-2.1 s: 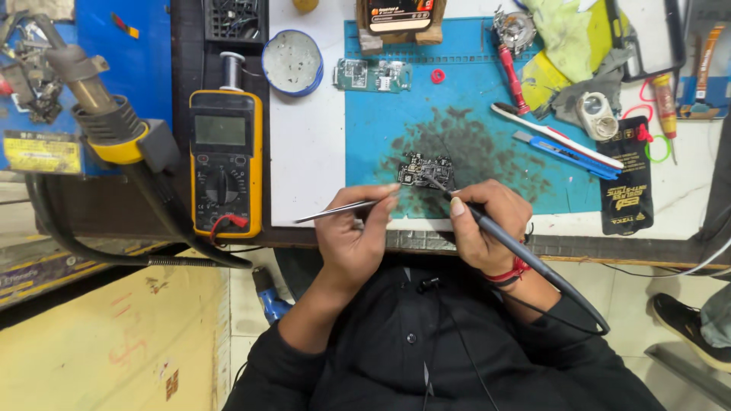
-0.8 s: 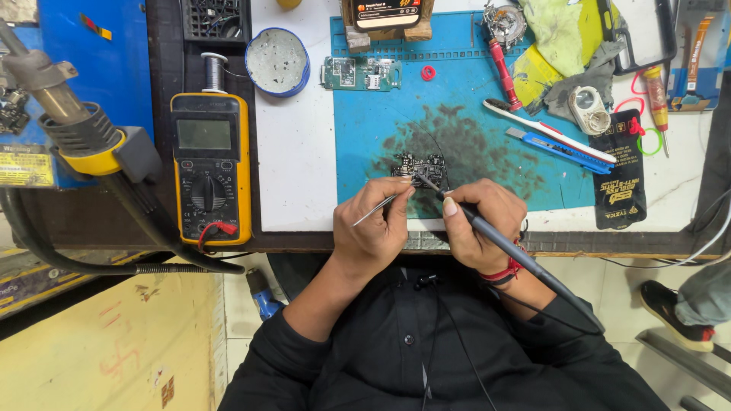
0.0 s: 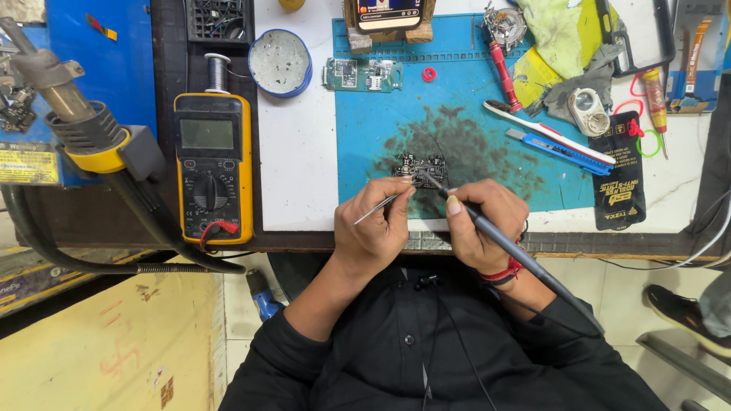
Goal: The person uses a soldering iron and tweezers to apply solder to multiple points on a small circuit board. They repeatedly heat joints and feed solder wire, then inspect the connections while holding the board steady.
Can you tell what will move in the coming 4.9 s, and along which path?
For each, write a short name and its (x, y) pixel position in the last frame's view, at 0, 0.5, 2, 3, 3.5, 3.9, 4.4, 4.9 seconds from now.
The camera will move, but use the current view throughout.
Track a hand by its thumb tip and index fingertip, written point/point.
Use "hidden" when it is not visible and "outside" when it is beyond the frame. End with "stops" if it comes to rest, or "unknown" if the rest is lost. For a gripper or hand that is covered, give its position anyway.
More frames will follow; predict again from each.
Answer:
grey soldering iron: (489, 228) (448, 215) (441, 196) (443, 198) (457, 239) (494, 369) (499, 226) (489, 231)
metal tweezers: (382, 204) (382, 202) (256, 84) (252, 80) (241, 87) (265, 151) (361, 183) (373, 193)
small black circuit board: (420, 171) (416, 164) (404, 172) stops
left hand: (411, 189)/(399, 186) (410, 187)/(398, 184) (290, 64)/(280, 54) (288, 56)/(281, 52) (277, 60)/(269, 55) (312, 134)/(307, 130) (397, 179)/(393, 173) (404, 186)/(399, 179)
right hand: (451, 196)/(455, 192) (431, 188)/(431, 172) (410, 182)/(425, 149) (409, 180)/(426, 147) (421, 235)/(421, 192) (500, 383)/(458, 351) (467, 207)/(474, 195) (457, 205)/(463, 206)

